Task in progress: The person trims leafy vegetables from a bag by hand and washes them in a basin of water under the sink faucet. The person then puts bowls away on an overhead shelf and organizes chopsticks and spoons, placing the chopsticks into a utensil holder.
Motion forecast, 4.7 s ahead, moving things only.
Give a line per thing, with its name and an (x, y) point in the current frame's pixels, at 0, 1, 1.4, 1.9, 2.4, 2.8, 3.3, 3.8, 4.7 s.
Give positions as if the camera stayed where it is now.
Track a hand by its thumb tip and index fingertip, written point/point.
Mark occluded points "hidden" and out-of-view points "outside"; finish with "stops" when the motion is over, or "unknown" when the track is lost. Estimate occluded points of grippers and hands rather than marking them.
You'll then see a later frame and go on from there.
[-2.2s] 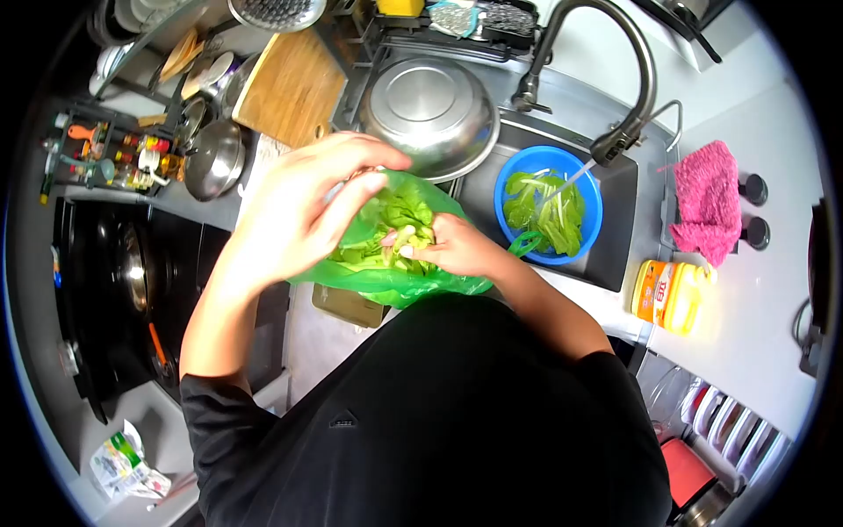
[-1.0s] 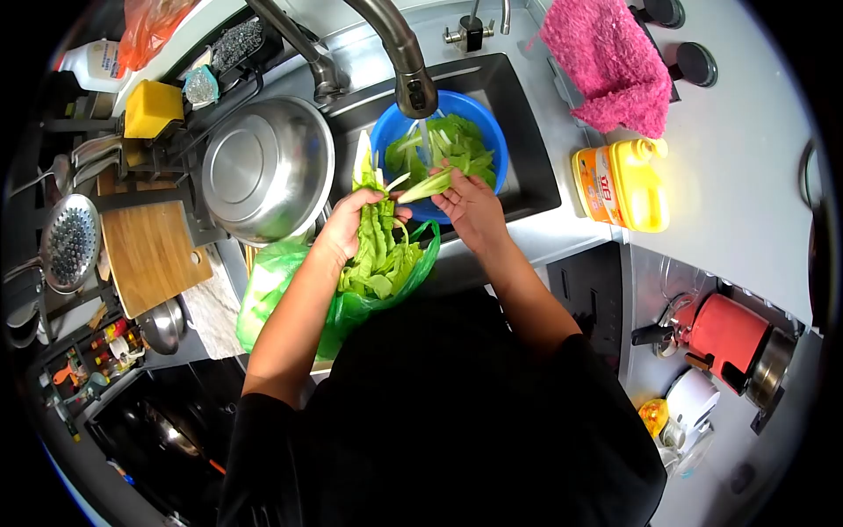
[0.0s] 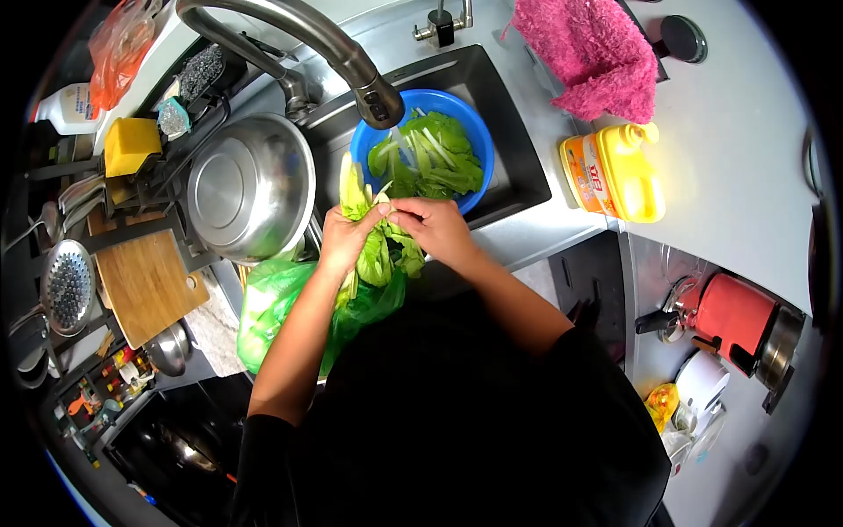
bunch of leafy greens: (371, 231) (370, 224) (369, 222) (382, 213) (373, 223) (368, 223) (374, 218) stops
left hand: (387, 206)/(384, 201) (389, 198)/(388, 191) (391, 195)/(389, 190) (400, 178)/(397, 173) (391, 187)/(389, 183) (392, 193)/(391, 187) (390, 200)/(387, 196) (393, 189)/(392, 189) (386, 183)/(386, 185)
right hand: (394, 219)/(392, 203) (409, 177)/(407, 160) (427, 175)/(429, 169) (398, 190)/(405, 185) (419, 162)/(420, 154) (395, 201)/(398, 198) (395, 207)/(400, 203) (394, 197)/(403, 195) (402, 181)/(404, 185)

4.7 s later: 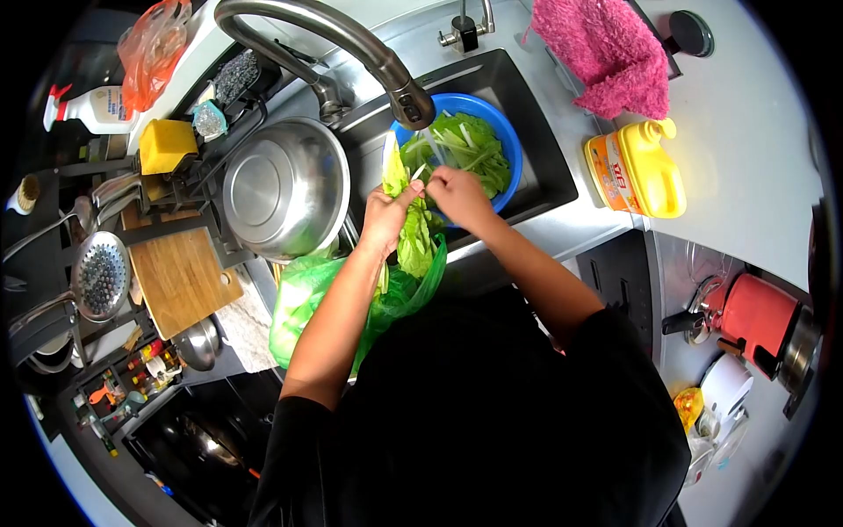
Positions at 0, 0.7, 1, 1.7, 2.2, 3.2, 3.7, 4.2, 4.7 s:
bunch of leafy greens: (411, 217) (411, 222) (401, 218) (403, 222) (404, 221) (412, 226) (406, 222) (370, 203) (412, 216)
left hand: (419, 183)/(419, 184) (410, 185)/(422, 184) (384, 186)/(400, 180) (390, 194)/(398, 186) (424, 197)/(422, 185) (422, 197)/(422, 193) (412, 190)/(411, 187) (365, 176)/(362, 177) (419, 191)/(420, 184)
right hand: (434, 181)/(436, 185) (426, 173)/(421, 177) (480, 156)/(466, 149) (425, 172)/(422, 175) (423, 182)/(418, 176) (416, 193)/(415, 188) (424, 198)/(415, 185) (506, 123)/(493, 130) (420, 180)/(420, 172)

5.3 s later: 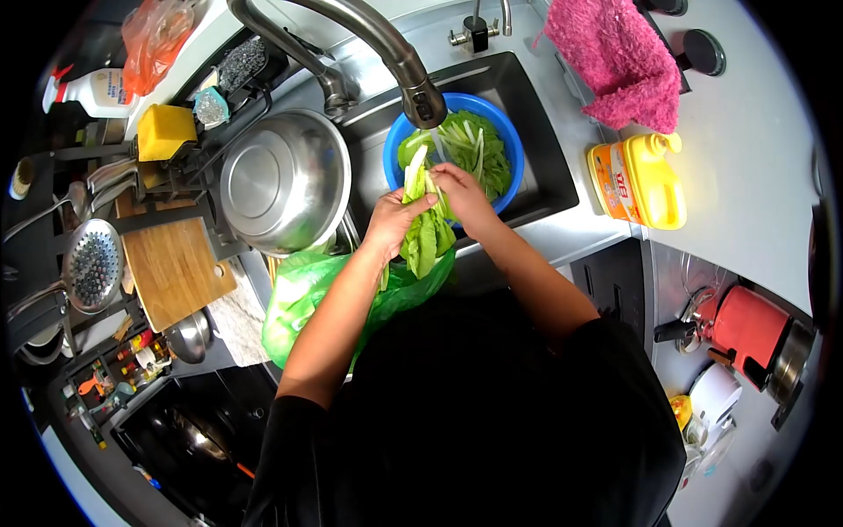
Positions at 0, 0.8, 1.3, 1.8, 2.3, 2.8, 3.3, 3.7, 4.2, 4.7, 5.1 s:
bunch of leafy greens: (423, 217) (406, 226) (413, 223) (402, 231) (301, 258) (234, 422) (343, 376) (351, 363) (283, 341) (423, 215) (400, 222)
pile of loose green leaves: (464, 153) (464, 153) (464, 153) (464, 153) (448, 160) (446, 160) (449, 155) (453, 149) stops
left hand: (434, 197)/(433, 191) (418, 197)/(418, 204) (428, 202)/(430, 204) (413, 206)/(416, 211) (267, 206)/(279, 202) (202, 407)/(206, 402) (321, 372)/(325, 365) (327, 357)/(331, 354) (290, 332)/(283, 320) (436, 198)/(430, 188) (414, 198)/(416, 195)
right hand: (430, 177)/(425, 177) (426, 210)/(430, 206) (430, 208)/(435, 208) (434, 209)/(434, 216) (450, 197)/(456, 161) (463, 201)/(455, 180) (453, 187)/(455, 166) (459, 183)/(463, 164) (422, 218)/(417, 196) (436, 187)/(431, 184) (464, 167)/(465, 167)

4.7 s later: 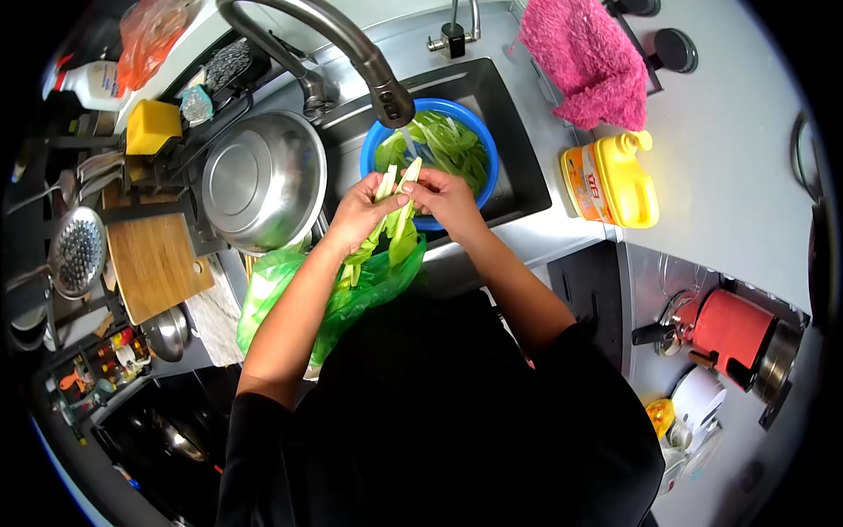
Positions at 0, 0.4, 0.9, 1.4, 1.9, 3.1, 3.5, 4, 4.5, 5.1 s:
bunch of leafy greens: (393, 213) (371, 221) (381, 225) (380, 228) (390, 212) (373, 207) (370, 206) (375, 211) (339, 222) (360, 233)
pile of loose green leaves: (439, 150) (439, 150) (439, 150) (439, 150) (439, 150) (439, 150) (439, 150) (439, 150) (421, 164) (415, 163)
left hand: (406, 197)/(401, 188) (385, 198)/(388, 195) (383, 190)/(385, 197) (397, 200)/(393, 199) (406, 191)/(398, 188) (397, 177)/(396, 176) (392, 176)/(391, 175) (395, 195)/(391, 195) (314, 185)/(319, 174) (335, 186)/(350, 187)
right hand: (406, 186)/(402, 184) (436, 169)/(438, 169) (392, 187)/(394, 179) (421, 166)/(423, 166) (403, 178)/(402, 173) (400, 181)/(406, 176) (399, 174)/(398, 183) (417, 163)/(412, 171) (422, 198)/(426, 161) (416, 189)/(436, 145)

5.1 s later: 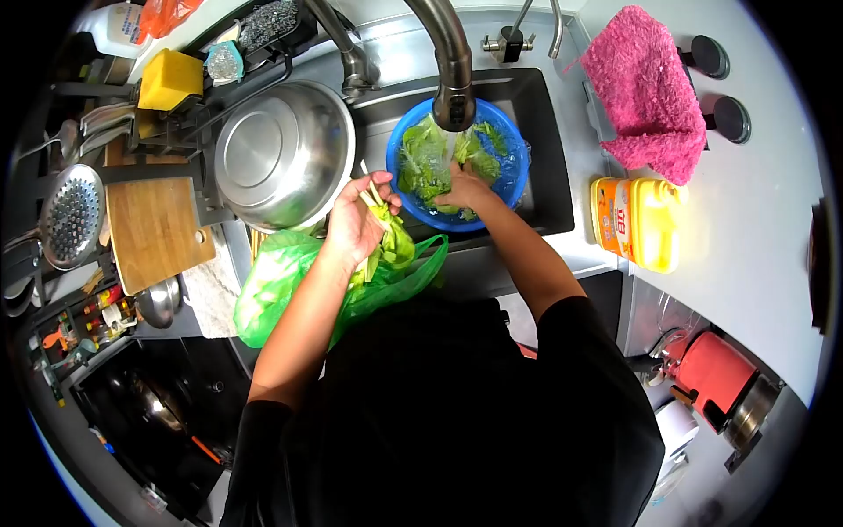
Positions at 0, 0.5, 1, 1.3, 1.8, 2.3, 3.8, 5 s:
bunch of leafy greens: (389, 231) (403, 221) (409, 228) (422, 213) (429, 218) (431, 224) (436, 231) hidden
pile of loose green leaves: (445, 161) (464, 160) (464, 160) (464, 160) (464, 160) (464, 160) (464, 160) (443, 164)
left hand: (369, 176)/(384, 180) (401, 174)/(419, 166) (391, 163)/(412, 182) (417, 174)/(422, 178) (424, 194)/(415, 202) (419, 189)/(413, 190) (419, 197)/(413, 207) (212, 306)/(214, 298)
right hand: (442, 188)/(469, 146) (408, 186)/(408, 176) (460, 178)/(467, 166) (412, 196)/(417, 189) (424, 191)/(423, 178) (428, 196)/(432, 192) (444, 181)/(437, 188) (451, 177)/(457, 155)

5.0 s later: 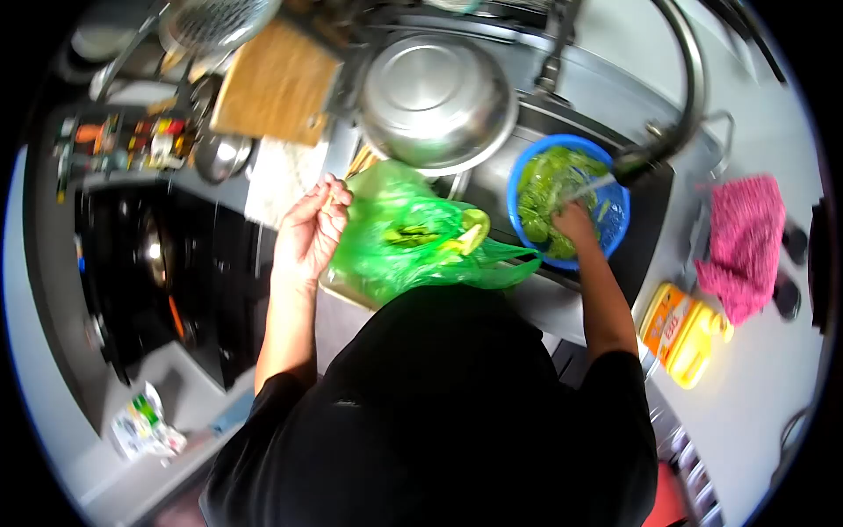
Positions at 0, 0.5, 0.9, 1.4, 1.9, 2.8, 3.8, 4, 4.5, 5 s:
green plastic bag: (411, 237) (411, 237) (411, 237) (403, 239) (381, 239) (385, 220) stops
small leafy sprig: hidden hidden hidden hidden hidden (462, 216) (547, 252) (556, 230) (573, 238) (564, 227)
left hand: (316, 188)/(324, 182) (312, 267)/(333, 267) (283, 251)/(278, 243) (397, 231)/(397, 194) (262, 218)/(271, 214) (400, 277)/(414, 252) (557, 223)/(547, 182) (562, 216)/(560, 205) (588, 216)/(582, 213) (580, 198)/(579, 199)
right hand: (557, 211)/(570, 195) (565, 221)/(578, 205) (581, 210)/(597, 202) (557, 82)/(554, 85) (469, 253)/(489, 205) (476, 230)/(477, 224) (560, 237)/(565, 237) (564, 227)/(571, 223) (588, 221)/(595, 219) (590, 208)/(583, 206)

